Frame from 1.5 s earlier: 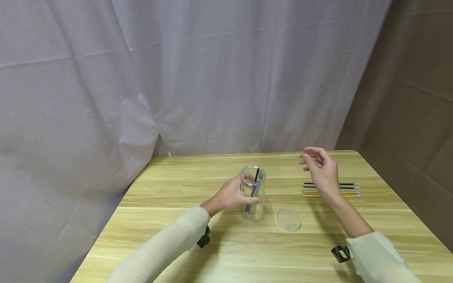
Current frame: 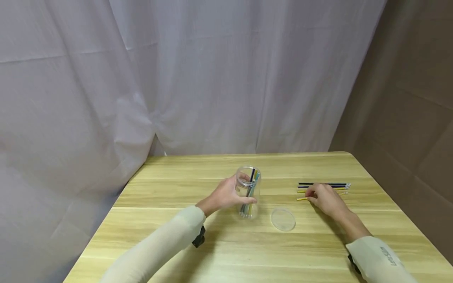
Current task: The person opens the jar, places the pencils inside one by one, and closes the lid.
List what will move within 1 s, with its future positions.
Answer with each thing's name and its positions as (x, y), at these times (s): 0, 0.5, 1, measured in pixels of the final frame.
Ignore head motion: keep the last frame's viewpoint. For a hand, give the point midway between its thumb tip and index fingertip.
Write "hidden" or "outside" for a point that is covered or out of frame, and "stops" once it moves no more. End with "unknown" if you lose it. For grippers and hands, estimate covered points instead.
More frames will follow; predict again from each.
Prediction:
yellow pencil: (323, 196) (313, 194) (295, 179)
right hand: (313, 197) (307, 190) (299, 163)

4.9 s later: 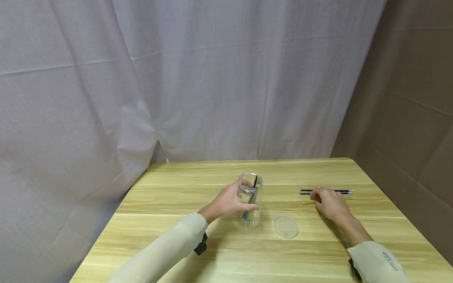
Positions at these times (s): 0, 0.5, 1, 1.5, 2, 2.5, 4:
yellow pencil: (327, 201) (326, 205) (321, 206) (317, 205) (307, 196) (296, 181) (274, 162)
right hand: (320, 200) (317, 202) (312, 204) (307, 201) (300, 191) (299, 171) (288, 154)

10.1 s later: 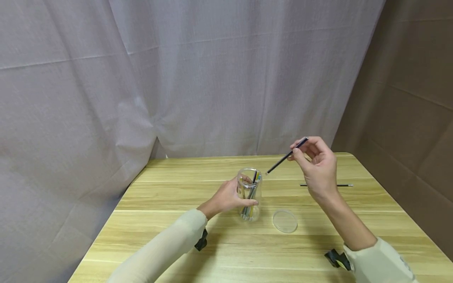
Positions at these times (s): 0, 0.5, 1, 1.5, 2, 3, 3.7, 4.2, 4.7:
dark blue pencil: (287, 156) (268, 166) (259, 180) hidden hidden hidden hidden hidden hidden
right hand: (301, 148) (283, 159) (271, 176) (272, 172) (250, 179) (261, 179) (304, 169) (318, 181) (319, 186)

